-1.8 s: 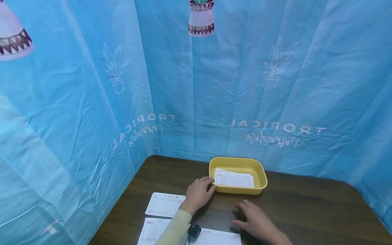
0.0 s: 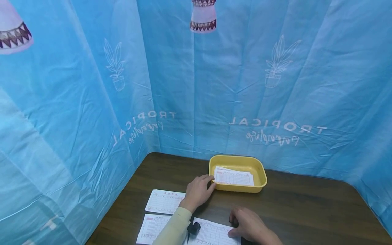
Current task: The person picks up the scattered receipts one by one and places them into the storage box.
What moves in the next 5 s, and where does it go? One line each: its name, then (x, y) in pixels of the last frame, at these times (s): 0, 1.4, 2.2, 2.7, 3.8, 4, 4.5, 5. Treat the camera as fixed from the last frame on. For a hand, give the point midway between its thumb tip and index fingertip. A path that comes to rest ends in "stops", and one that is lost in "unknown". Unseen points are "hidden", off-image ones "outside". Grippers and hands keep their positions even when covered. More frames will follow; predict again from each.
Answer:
white paper receipt: (214, 235) (216, 233) (220, 231) (226, 228) (236, 212) (236, 207) (240, 196) (239, 188)
right hand: (230, 229) (229, 230) (230, 225) (236, 218) (249, 203) (250, 199) (252, 188) (251, 182)

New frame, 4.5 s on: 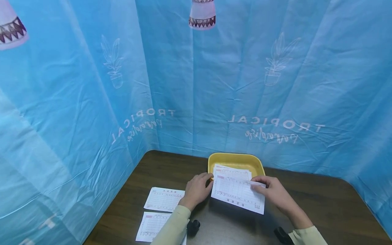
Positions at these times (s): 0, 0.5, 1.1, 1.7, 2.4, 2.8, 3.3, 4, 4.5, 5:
white paper receipt: (238, 194) (238, 186) (240, 181) (241, 175) (238, 168) (236, 170) (234, 172) stops
right hand: (251, 185) (250, 179) (253, 173) (252, 168) (248, 161) (245, 161) (244, 164) (244, 166) (246, 165) (254, 165)

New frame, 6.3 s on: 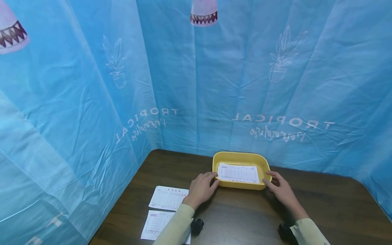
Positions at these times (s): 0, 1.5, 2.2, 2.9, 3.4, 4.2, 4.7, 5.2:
left hand: (219, 178) (204, 175) (177, 180) (165, 185) (164, 188) (162, 187) (161, 192) (163, 192)

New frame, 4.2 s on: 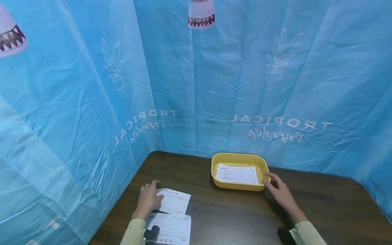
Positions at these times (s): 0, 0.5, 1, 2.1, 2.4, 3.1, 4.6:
white receipt with red print: (171, 201) (172, 202) (172, 202) (175, 196) (178, 191) (194, 183) (228, 172)
left hand: (161, 189) (160, 193) (162, 193) (161, 189) (163, 184) (175, 175) (205, 166)

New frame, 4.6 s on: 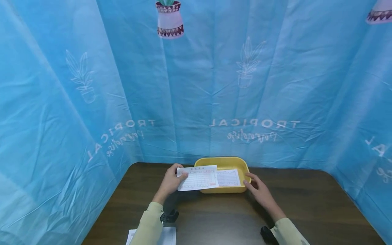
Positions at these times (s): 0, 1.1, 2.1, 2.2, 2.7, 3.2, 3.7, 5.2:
white receipt with red print: (197, 178) (206, 176) (219, 176) (220, 177) stops
left hand: (186, 173) (196, 170) (208, 170) (209, 170) (212, 171) (211, 169) (210, 168) (190, 172)

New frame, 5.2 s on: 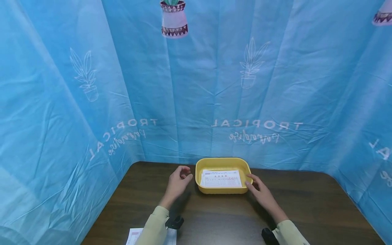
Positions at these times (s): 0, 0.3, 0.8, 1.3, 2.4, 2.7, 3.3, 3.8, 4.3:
white paper receipt: (136, 237) (136, 237) (136, 237) (136, 237) (136, 237) (136, 237) (136, 237) (153, 240) (152, 239)
left hand: (191, 172) (187, 172) (182, 177) (172, 185) (150, 198) (147, 204) (146, 219) (145, 228) (141, 233)

